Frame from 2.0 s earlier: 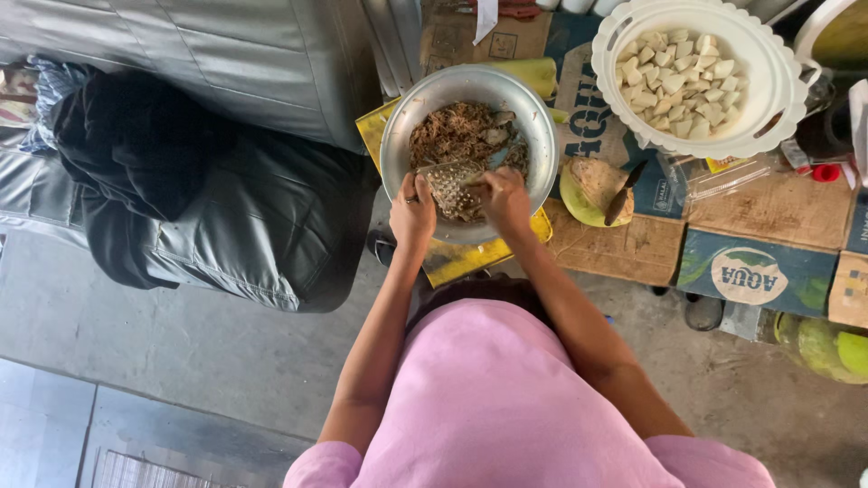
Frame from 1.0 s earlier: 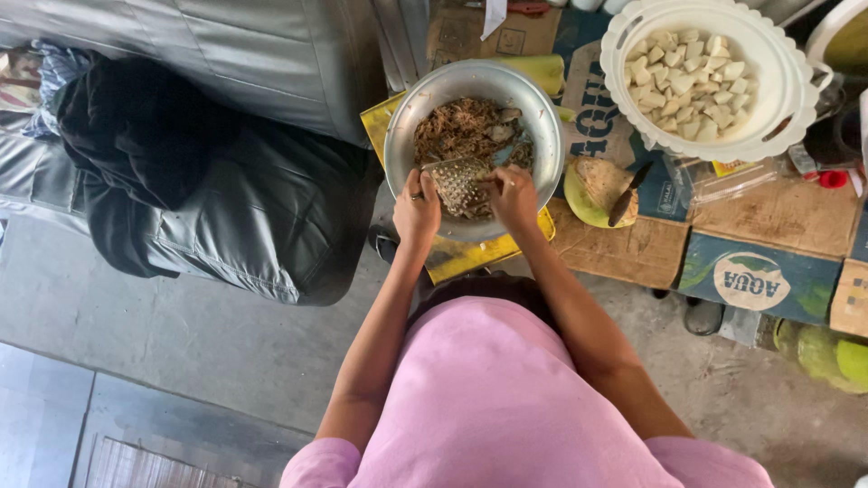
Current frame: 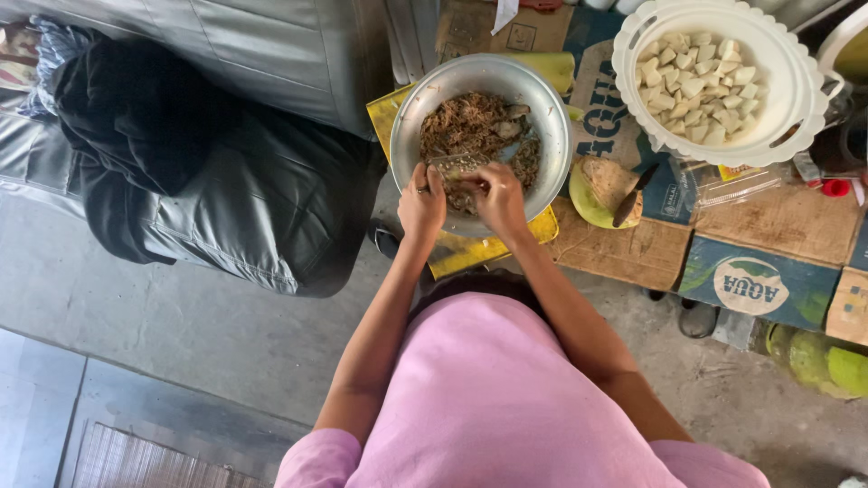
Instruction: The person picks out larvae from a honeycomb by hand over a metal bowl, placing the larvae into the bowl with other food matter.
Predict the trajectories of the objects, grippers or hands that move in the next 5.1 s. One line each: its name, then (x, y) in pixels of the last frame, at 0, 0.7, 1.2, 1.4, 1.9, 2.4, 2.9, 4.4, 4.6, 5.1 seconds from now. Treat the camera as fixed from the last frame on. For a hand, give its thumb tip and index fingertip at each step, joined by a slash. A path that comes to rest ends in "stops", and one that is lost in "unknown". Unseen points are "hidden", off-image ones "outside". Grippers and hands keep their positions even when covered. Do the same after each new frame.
right hand: (470, 180)/(464, 177) (478, 160)/(481, 157) (488, 173)/(490, 171) (473, 196)/(473, 189) (482, 193)/(473, 189) (484, 183)/(484, 180) (485, 169)/(483, 171) (486, 177)/(483, 174) (470, 190)/(470, 185) (484, 177)/(480, 178)

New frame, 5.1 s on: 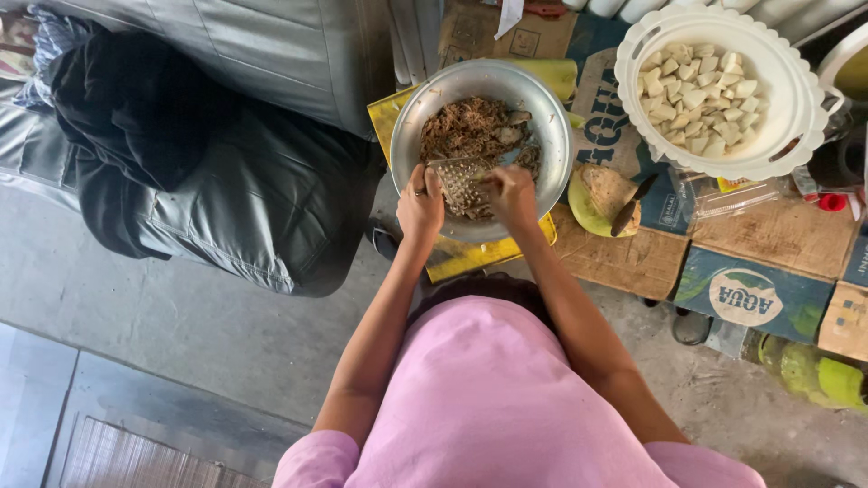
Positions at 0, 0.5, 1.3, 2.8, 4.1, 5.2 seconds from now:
right hand: (486, 176)/(482, 178) (484, 184)/(482, 181) (478, 187)/(475, 185) (489, 170)/(485, 168) (517, 165)/(501, 158) (480, 189)/(472, 183)

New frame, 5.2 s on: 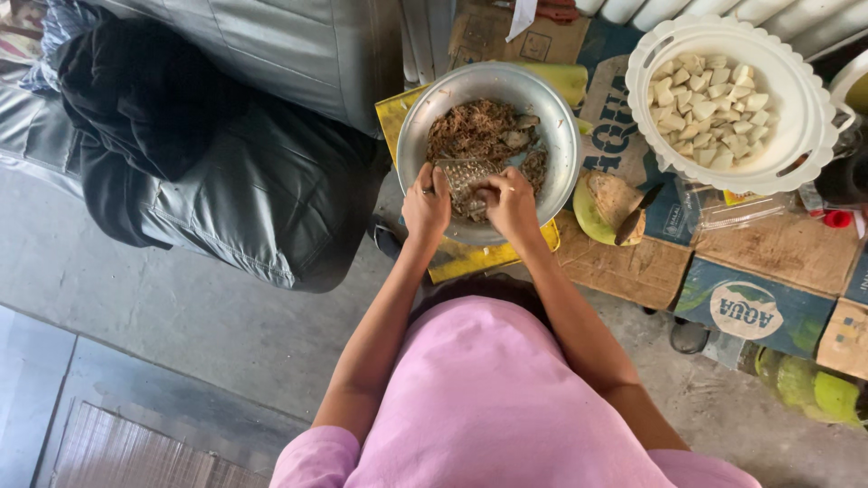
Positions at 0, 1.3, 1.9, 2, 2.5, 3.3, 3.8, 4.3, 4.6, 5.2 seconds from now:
right hand: (485, 192)/(478, 185) (486, 179)/(484, 177) (486, 172)/(488, 171) (469, 184)/(469, 184) (465, 182)/(466, 180) (463, 180)/(463, 177) (459, 175)/(460, 177) (468, 172)/(472, 172) (464, 180)/(467, 180) (484, 166)/(488, 161)

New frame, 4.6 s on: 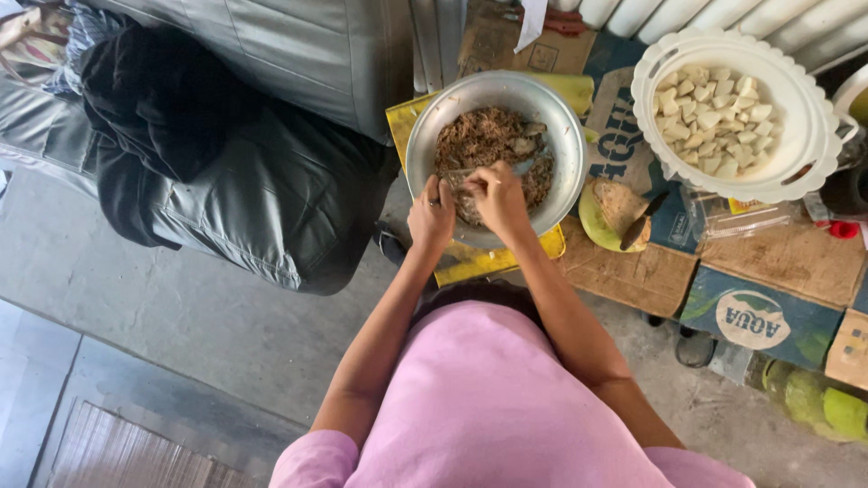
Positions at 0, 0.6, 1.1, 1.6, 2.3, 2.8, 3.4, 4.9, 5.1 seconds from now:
small whitish food chunk: hidden (494, 173) (487, 169) (496, 178) hidden hidden (508, 184) hidden hidden
right hand: (468, 185)/(471, 185) (489, 172)/(493, 167) (490, 163)/(492, 163) (494, 174)/(498, 177) (477, 192)/(479, 191) (478, 191)/(486, 190) (507, 185)/(510, 186) (485, 203)/(485, 198) (502, 184)/(505, 185)

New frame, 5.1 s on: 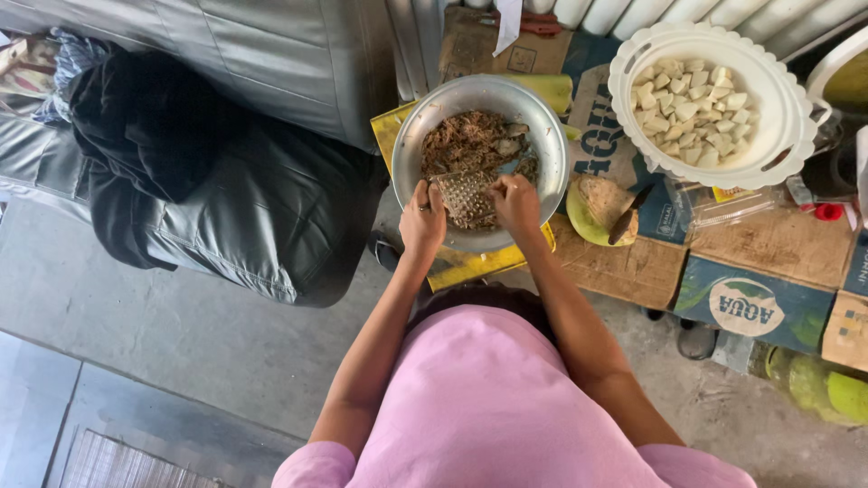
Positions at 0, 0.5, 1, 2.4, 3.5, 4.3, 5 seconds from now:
left hand: (432, 184)/(424, 180) (434, 189)/(431, 198) (434, 184)/(433, 198) (439, 184)/(437, 191) (441, 185)/(439, 190) (444, 189)/(439, 186) (439, 186)/(438, 195)
right hand: (490, 188)/(493, 189) (494, 188)/(498, 188) (501, 185)/(495, 179) (487, 186)/(491, 182) (472, 201)/(473, 197) (478, 186)/(484, 184) (477, 194)/(482, 198)

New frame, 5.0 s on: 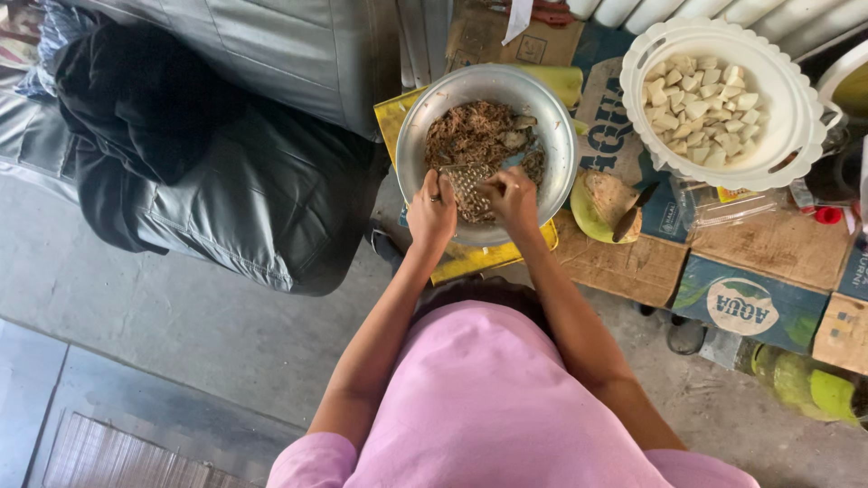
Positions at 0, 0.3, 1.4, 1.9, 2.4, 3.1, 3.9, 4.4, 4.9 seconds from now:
small whitish food chunk: hidden hidden (491, 176) (493, 181) (482, 191) (485, 200) (479, 190) hidden hidden
right hand: (480, 187)/(485, 191) (476, 196)/(478, 193) (508, 174)/(502, 173) (505, 179)/(502, 179) (485, 196)/(485, 193) (483, 201)/(482, 199) (482, 196)/(480, 196) (471, 208)/(467, 201) (476, 198)/(472, 192)

